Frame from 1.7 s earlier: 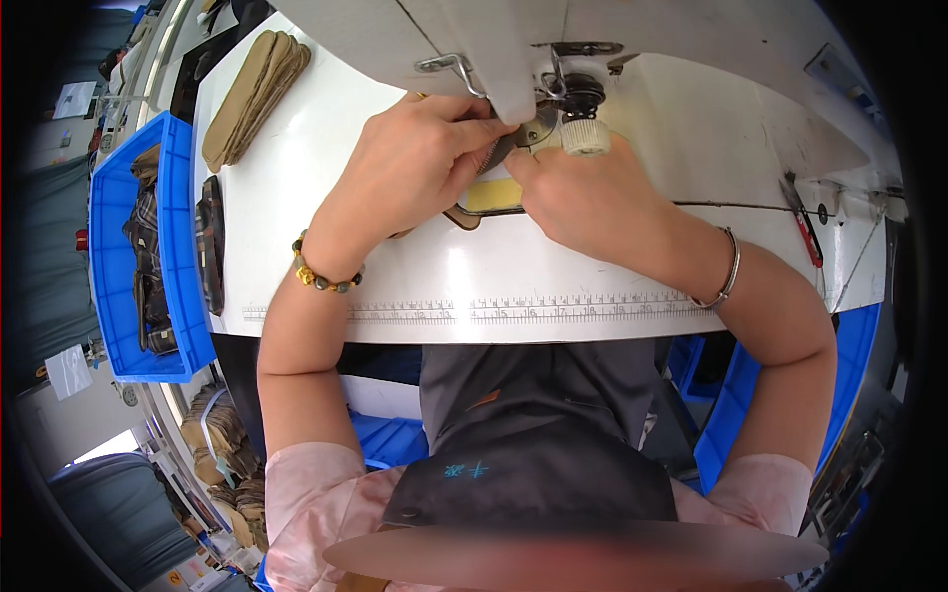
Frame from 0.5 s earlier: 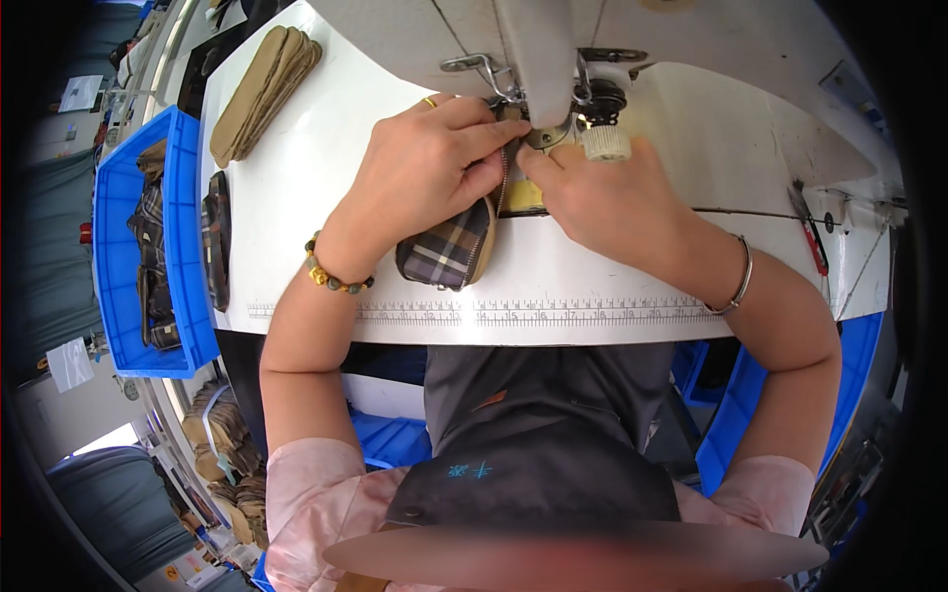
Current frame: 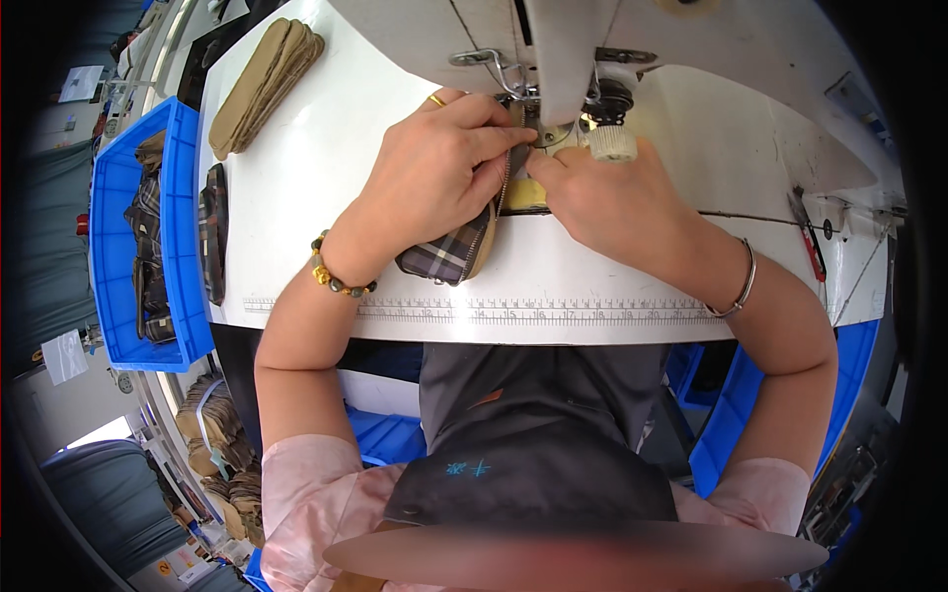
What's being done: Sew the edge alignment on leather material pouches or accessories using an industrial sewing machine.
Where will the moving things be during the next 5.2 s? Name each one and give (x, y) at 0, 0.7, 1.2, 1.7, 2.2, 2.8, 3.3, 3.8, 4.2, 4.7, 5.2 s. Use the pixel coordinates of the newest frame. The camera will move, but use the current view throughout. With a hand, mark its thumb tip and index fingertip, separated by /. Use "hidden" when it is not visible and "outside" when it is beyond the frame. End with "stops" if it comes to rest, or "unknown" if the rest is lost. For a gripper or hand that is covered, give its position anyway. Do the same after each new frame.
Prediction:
plaid zipper pouch with tan lining: (456, 212) (476, 212) (499, 219) (516, 210) (496, 192) (497, 178) (497, 173) (494, 152) (481, 129) (496, 129) (495, 122)
left hand: (493, 157)/(514, 132) (502, 147)/(516, 129) (507, 157)/(518, 144) (515, 154)/(525, 140) (537, 190)/(519, 174) (498, 232)/(520, 208) (511, 240)/(532, 211) (520, 202)/(532, 183) (514, 161)/(527, 143) (504, 183)/(524, 168) (503, 174)/(528, 163)
right hand: (557, 179)/(555, 177) (561, 179)/(565, 180) (560, 193)/(564, 192) (564, 182)/(575, 186) (564, 189)/(554, 181) (552, 285)/(552, 269) (558, 293)/(560, 270) (560, 262)/(559, 236) (555, 219)/(553, 195) (554, 262)/(549, 227) (551, 244)/(547, 217)

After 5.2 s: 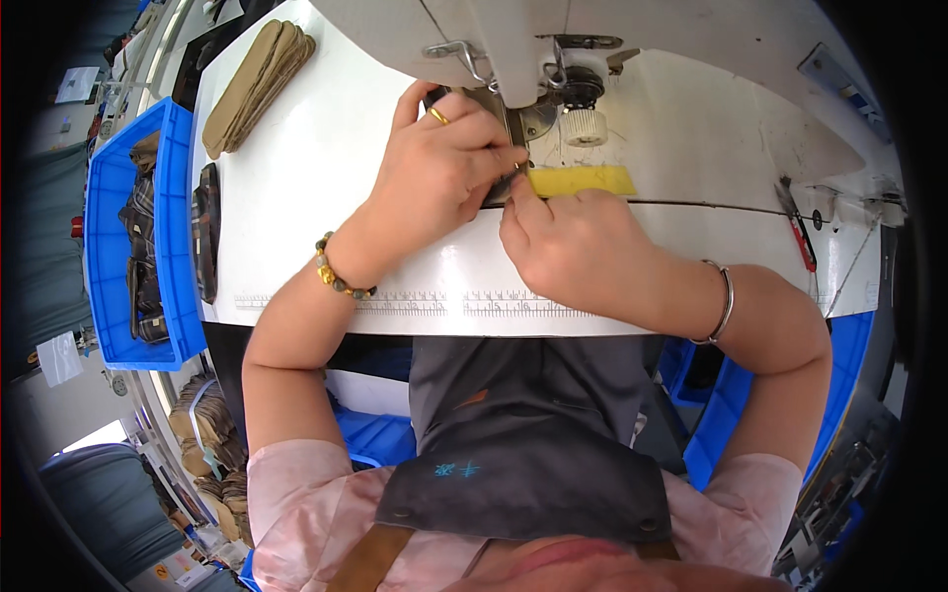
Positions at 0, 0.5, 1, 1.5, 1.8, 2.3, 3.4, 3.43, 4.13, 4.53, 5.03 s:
plaid zipper pouch with tan lining: (481, 118) (454, 110) (454, 108) (440, 110) (444, 106) (461, 106) (424, 103) (424, 103) (415, 103) (405, 114) (408, 116)
left hand: (490, 169)/(514, 158) (472, 139)/(487, 120) (475, 166)/(504, 128) (481, 152)/(505, 132) (479, 144)/(493, 122) (486, 158)/(510, 128) (492, 151)/(509, 135) (490, 152)/(509, 135) (482, 158)/(510, 131) (479, 161)/(500, 125) (487, 167)/(506, 121)
right hand: (538, 237)/(533, 210) (532, 197)/(521, 166) (533, 200)/(530, 181) (534, 198)/(517, 168) (539, 198)/(517, 167) (536, 198)/(515, 164) (533, 204)/(522, 177) (533, 205)/(523, 179) (533, 199)/(529, 181) (537, 198)/(529, 173) (528, 194)/(529, 181)

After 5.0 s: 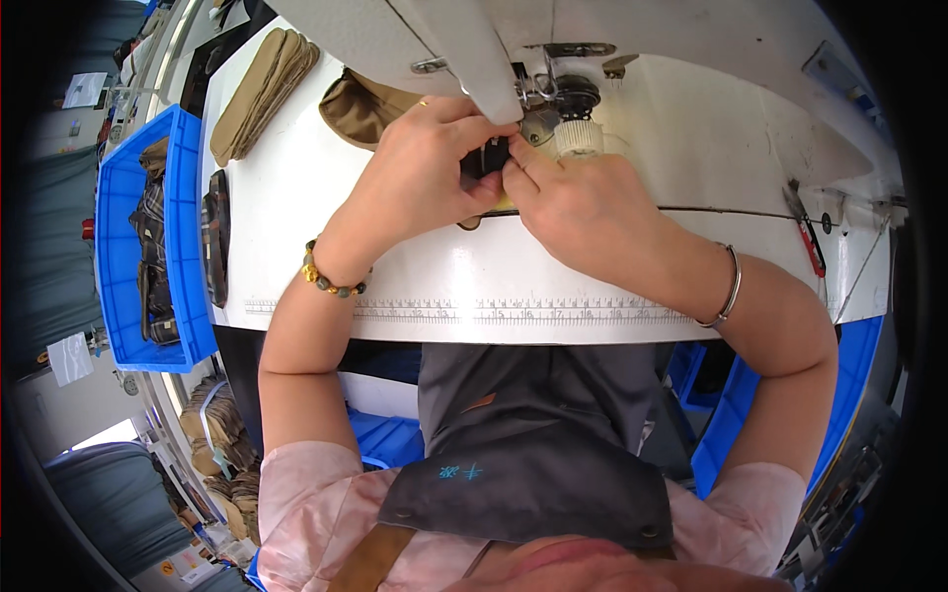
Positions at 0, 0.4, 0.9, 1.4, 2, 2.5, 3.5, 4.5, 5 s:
plaid zipper pouch with tan lining: (410, 124) (412, 125) (408, 127) (434, 115) (426, 104) (416, 105) (419, 128) (427, 131) (433, 139)
left hand: (491, 174)/(509, 128) (494, 177)/(514, 131) (485, 182)/(510, 132) (461, 153)/(489, 123) (470, 153)/(499, 135) (489, 160)/(493, 148) (486, 159)/(494, 134) (480, 126)/(483, 113) (456, 100)/(443, 89)
right hand: (532, 200)/(533, 187) (531, 199)/(536, 189) (540, 193)/(541, 183) (551, 188)/(548, 171) (561, 181)/(562, 176) (555, 175)/(555, 172) (555, 192)/(560, 186) (544, 149)/(548, 147) (549, 155)/(533, 144)

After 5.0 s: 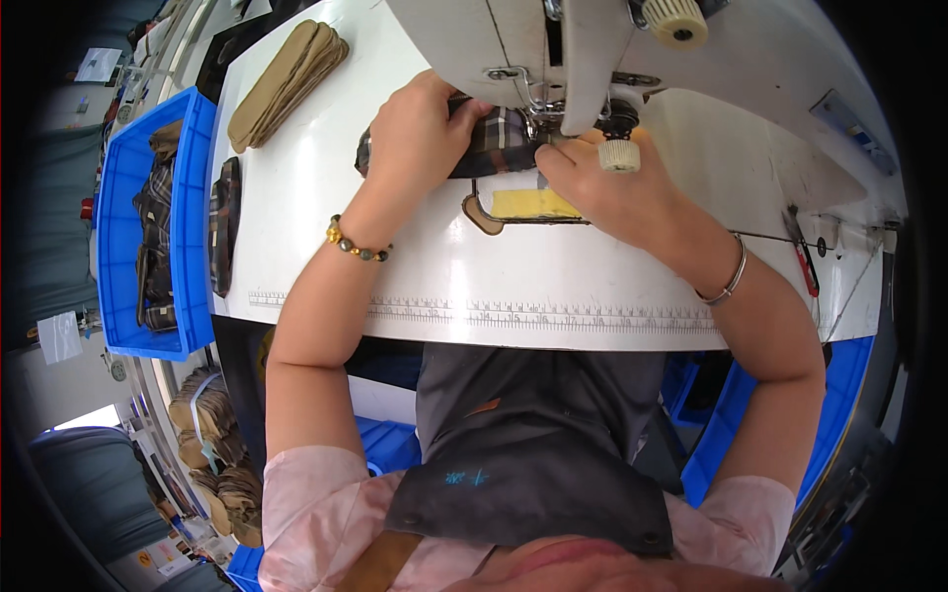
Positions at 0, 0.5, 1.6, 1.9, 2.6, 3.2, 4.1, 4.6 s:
plaid zipper pouch with tan lining: (456, 145) (445, 129) (445, 119) (445, 122) (450, 136) (446, 134) (444, 133) (418, 245)
left hand: (480, 109)/(469, 98) (499, 170)/(528, 151) (498, 148)/(518, 130) (502, 151)/(525, 133) (497, 154)/(521, 128) (491, 150)/(524, 138) (501, 138)/(525, 126) (457, 289)/(478, 274)
right hand: (566, 169)/(552, 158) (576, 202)/(575, 193) (566, 185)/(570, 182) (569, 183)/(567, 176) (576, 180)/(580, 183) (570, 179)/(571, 173) (582, 176)/(555, 145) (525, 245)/(540, 258)

